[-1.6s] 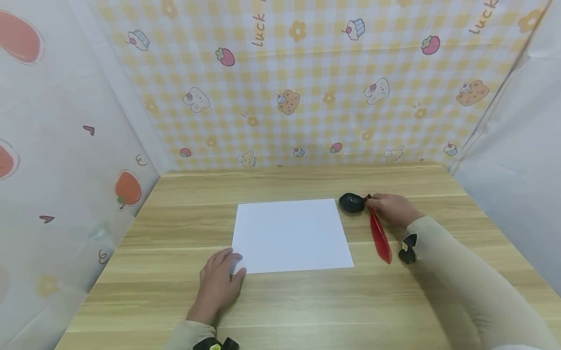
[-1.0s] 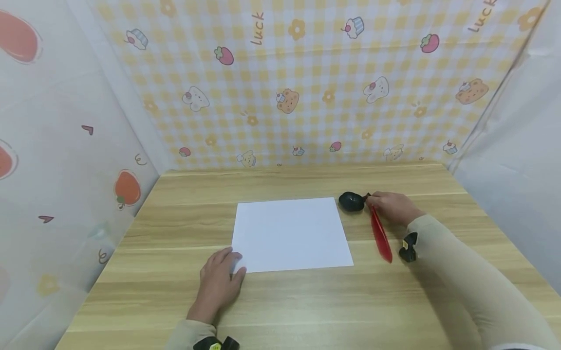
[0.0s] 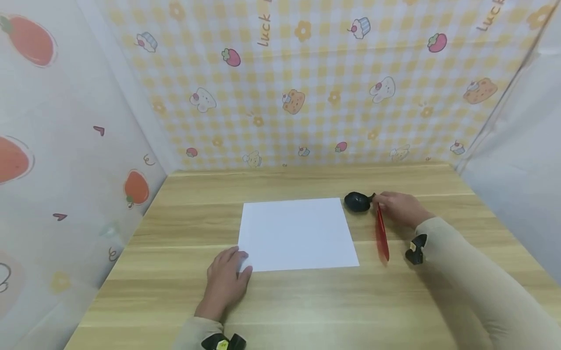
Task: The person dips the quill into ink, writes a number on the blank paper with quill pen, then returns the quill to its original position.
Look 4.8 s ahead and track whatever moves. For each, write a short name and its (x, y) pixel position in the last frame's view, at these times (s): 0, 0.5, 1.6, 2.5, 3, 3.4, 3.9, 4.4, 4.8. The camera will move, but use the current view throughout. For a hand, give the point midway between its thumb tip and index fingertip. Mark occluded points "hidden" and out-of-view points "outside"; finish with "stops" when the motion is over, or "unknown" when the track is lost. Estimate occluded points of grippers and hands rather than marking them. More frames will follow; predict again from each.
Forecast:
red feather quill pen: (382, 230) (380, 228) (378, 201) (393, 189) (403, 190) (404, 180) (415, 176) (411, 178) (408, 179)
right hand: (375, 209) (376, 207) (370, 201) (369, 196) (370, 196) (371, 194) (375, 187) stops

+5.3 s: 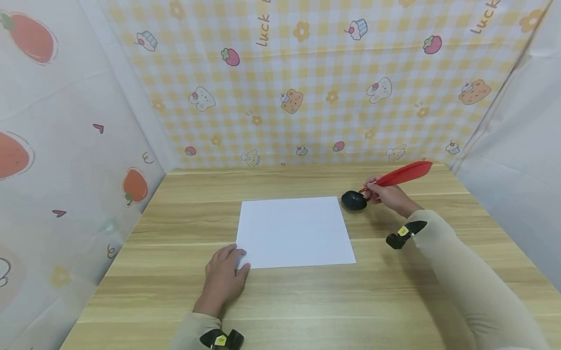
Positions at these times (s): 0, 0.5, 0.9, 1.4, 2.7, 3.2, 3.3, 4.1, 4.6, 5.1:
red feather quill pen: (398, 177) (392, 177) (388, 176) (382, 176) (372, 175) (372, 175) (372, 175) (371, 172) (364, 171) (353, 171)
right hand: (364, 186) (361, 187) (359, 188) (357, 190) (354, 194) (355, 193) (355, 193) (351, 189) (342, 187) (330, 186)

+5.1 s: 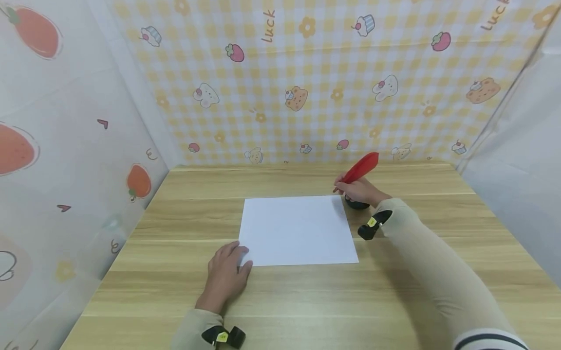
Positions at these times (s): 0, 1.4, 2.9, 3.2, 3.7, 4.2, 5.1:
red feather quill pen: (358, 170) (333, 179) (312, 183) (311, 184) (308, 184) stops
right hand: (334, 184) (307, 192) (287, 193) (287, 193) stops

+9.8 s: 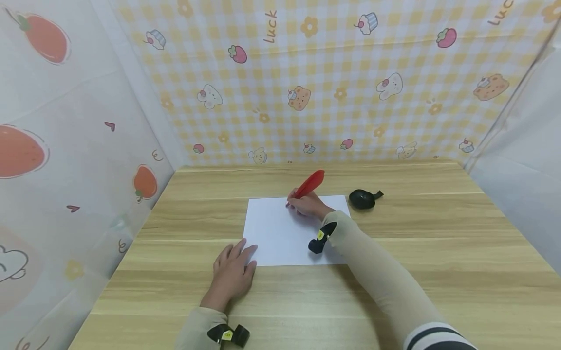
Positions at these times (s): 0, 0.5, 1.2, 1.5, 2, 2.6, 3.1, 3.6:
right hand: (285, 201) (285, 202) (285, 205) (285, 206) (286, 207) (286, 210) (287, 213) (288, 216)

